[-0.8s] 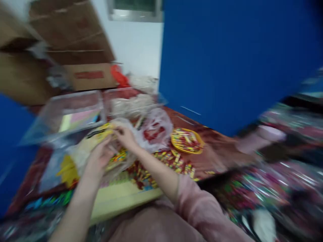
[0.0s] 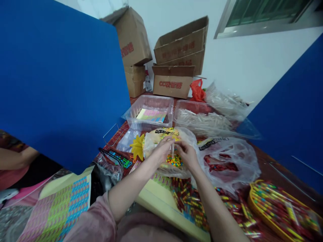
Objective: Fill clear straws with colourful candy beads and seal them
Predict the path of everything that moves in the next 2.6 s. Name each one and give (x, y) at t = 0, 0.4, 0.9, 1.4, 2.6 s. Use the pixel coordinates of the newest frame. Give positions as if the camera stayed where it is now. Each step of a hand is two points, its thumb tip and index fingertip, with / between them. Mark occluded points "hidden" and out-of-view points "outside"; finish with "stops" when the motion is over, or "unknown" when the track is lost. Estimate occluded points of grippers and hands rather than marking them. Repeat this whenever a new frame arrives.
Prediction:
clear straw: (173, 150) (174, 149) (177, 149) (181, 140) (186, 147)
left hand: (176, 140)/(174, 137) (177, 140)/(176, 139) (179, 137)/(181, 138) (158, 119)/(163, 125) unknown
right hand: (176, 145)/(173, 144) (178, 145)/(175, 143) (182, 143)/(179, 139) (187, 141)/(185, 139) (197, 150)/(190, 149)

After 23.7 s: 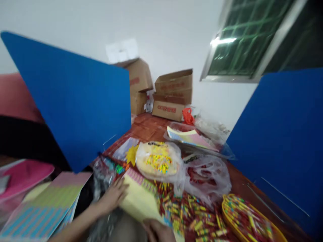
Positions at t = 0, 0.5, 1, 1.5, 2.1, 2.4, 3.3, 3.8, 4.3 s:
large yellow-backed sticker sheet: (143, 200) (141, 207) (142, 207) (143, 205) (143, 200) (146, 192) (143, 198) (150, 203) (148, 204)
left hand: (124, 192)/(129, 185) (121, 192)/(124, 193) outside (92, 232)/(90, 231) (141, 215)/(146, 203) (143, 204)/(149, 199) (114, 213)/(122, 205) (106, 192)/(106, 192) (111, 187)/(109, 184)
right hand: (146, 221)/(143, 215) (149, 227)/(147, 224) (150, 225)/(151, 220) (150, 231)/(148, 226) outside outside outside/(181, 237) (181, 236)/(185, 234) (178, 237)/(183, 235)

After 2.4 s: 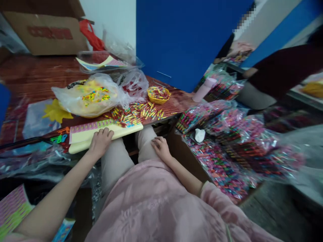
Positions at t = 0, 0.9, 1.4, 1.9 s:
large yellow-backed sticker sheet: (105, 133) (106, 137) (114, 135) (113, 137)
left hand: (110, 140)/(111, 134) (91, 167)/(93, 158) (62, 170)/(64, 172) (58, 156)/(54, 161)
right hand: (152, 144)/(151, 142) (140, 132)/(140, 129) stops

